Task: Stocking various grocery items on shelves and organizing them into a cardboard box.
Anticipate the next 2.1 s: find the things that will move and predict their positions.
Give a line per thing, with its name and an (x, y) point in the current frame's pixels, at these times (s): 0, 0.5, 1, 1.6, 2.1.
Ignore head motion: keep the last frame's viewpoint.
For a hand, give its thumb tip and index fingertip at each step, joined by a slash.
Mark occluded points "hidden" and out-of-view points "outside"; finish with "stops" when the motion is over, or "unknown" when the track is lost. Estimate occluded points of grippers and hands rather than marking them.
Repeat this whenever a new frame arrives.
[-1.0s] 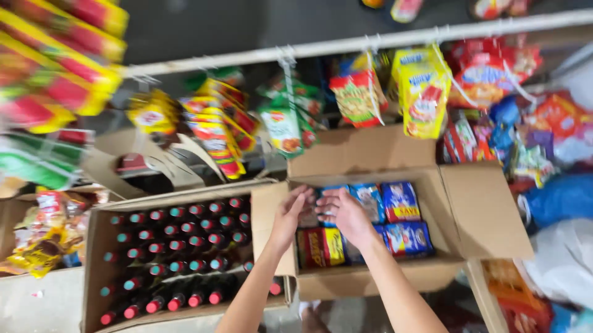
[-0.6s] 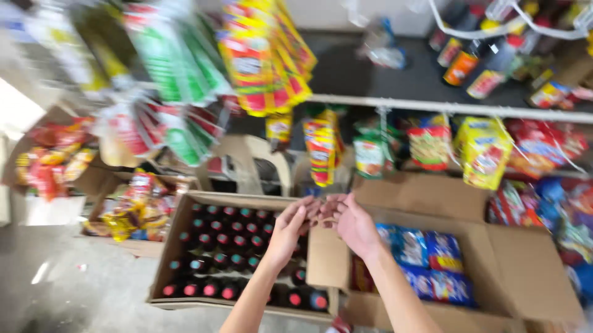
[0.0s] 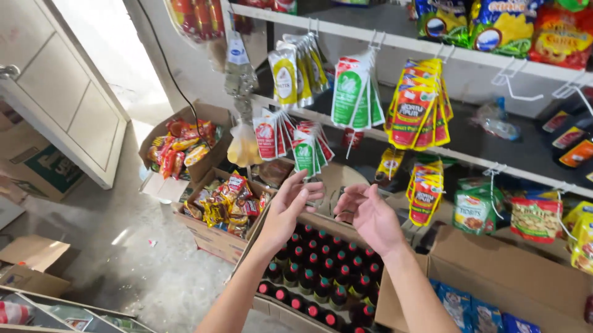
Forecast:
left hand: (305, 191)/(308, 171) (299, 95)/(301, 77) (335, 10)/outside (347, 28)/(342, 16) (351, 24)/(344, 12)
right hand: (377, 186)/(350, 192) (385, 92)/(362, 101) (379, 9)/(366, 21) (363, 19)/(381, 13) (371, 22)/(398, 17)

